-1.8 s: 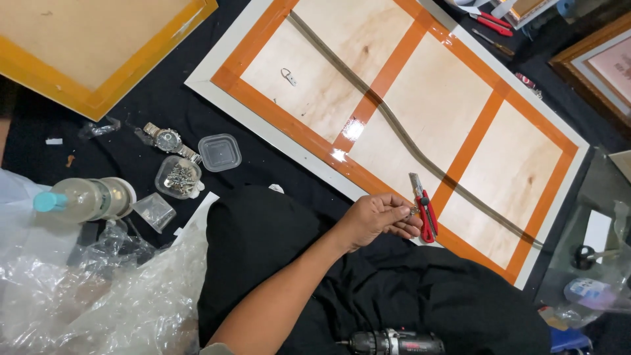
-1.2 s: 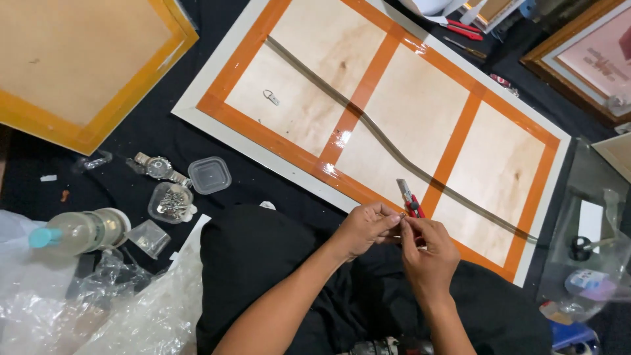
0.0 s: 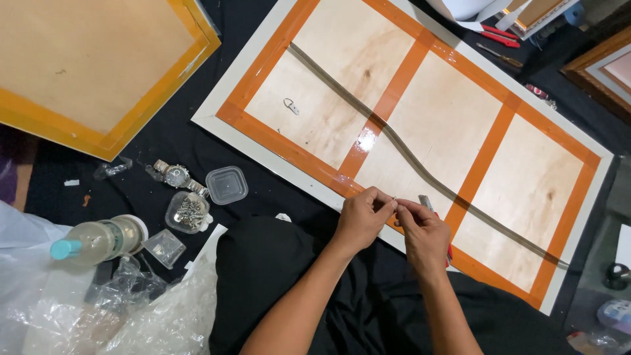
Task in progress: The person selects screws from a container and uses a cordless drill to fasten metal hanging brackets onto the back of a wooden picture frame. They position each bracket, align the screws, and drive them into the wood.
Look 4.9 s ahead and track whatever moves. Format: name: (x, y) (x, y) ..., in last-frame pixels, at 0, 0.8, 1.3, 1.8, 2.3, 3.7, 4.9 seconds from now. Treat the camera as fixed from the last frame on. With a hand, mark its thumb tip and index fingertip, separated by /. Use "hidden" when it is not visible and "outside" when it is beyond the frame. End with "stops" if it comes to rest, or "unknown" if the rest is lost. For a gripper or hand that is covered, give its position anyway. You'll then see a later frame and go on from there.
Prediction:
metal D-ring hanging bracket: (395, 202) (379, 188) (370, 179) (379, 182) (353, 198) (323, 194) (311, 183)
small metal screw: hidden hidden (304, 141) (304, 141) (304, 141) hidden (269, 95)
left hand: (392, 202)/(391, 204) (375, 184)/(370, 189) (368, 184)/(363, 187) (356, 174)/(355, 177) (297, 162)/(292, 156) (307, 143)/(303, 137) (272, 98)/(274, 98)
right hand: (399, 207)/(397, 201) (376, 182)/(371, 188) (374, 182)/(375, 189) (384, 182)/(382, 185) (354, 197)/(357, 198) (332, 193)/(333, 195) (318, 191)/(321, 188)

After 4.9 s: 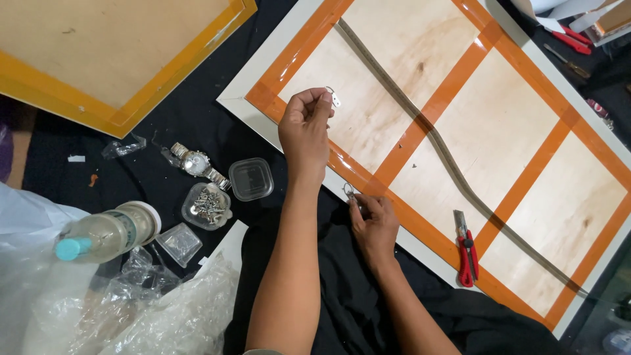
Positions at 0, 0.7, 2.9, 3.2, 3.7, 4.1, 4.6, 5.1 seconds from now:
black cordless drill: hidden hidden outside outside outside outside (481, 308) (473, 301)
small metal screw: (326, 94) (329, 95) (366, 161) (380, 171) (414, 203) (422, 217) (430, 230) (421, 227)
left hand: (327, 95)/(328, 95) (331, 95)/(331, 95) (365, 160)/(365, 158) (379, 169)/(379, 165) (408, 195)/(407, 190) (425, 225)/(431, 228) (423, 220)/(427, 225) (418, 219)/(423, 222)

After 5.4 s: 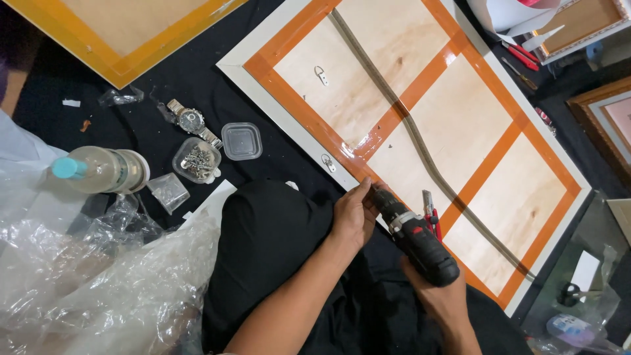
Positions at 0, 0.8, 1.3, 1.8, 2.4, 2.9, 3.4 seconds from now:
black cordless drill: (412, 233) (370, 206) (371, 202) (368, 199) (366, 195) (369, 195) (365, 191)
small metal screw: (370, 180) (333, 170) (333, 169) (332, 168) hidden hidden hidden
left hand: (369, 177)/(377, 182) (325, 178)/(340, 172) (329, 174)/(343, 169) (327, 172)/(342, 168) (342, 178)/(362, 184) (344, 177)/(365, 180) (341, 174)/(361, 177)
right hand: (405, 260)/(416, 257) (371, 234)/(389, 237) (369, 228)/(390, 234) (369, 224)/(390, 231) (363, 220)/(380, 225) (366, 219)/(378, 222) (360, 214)/(377, 206)

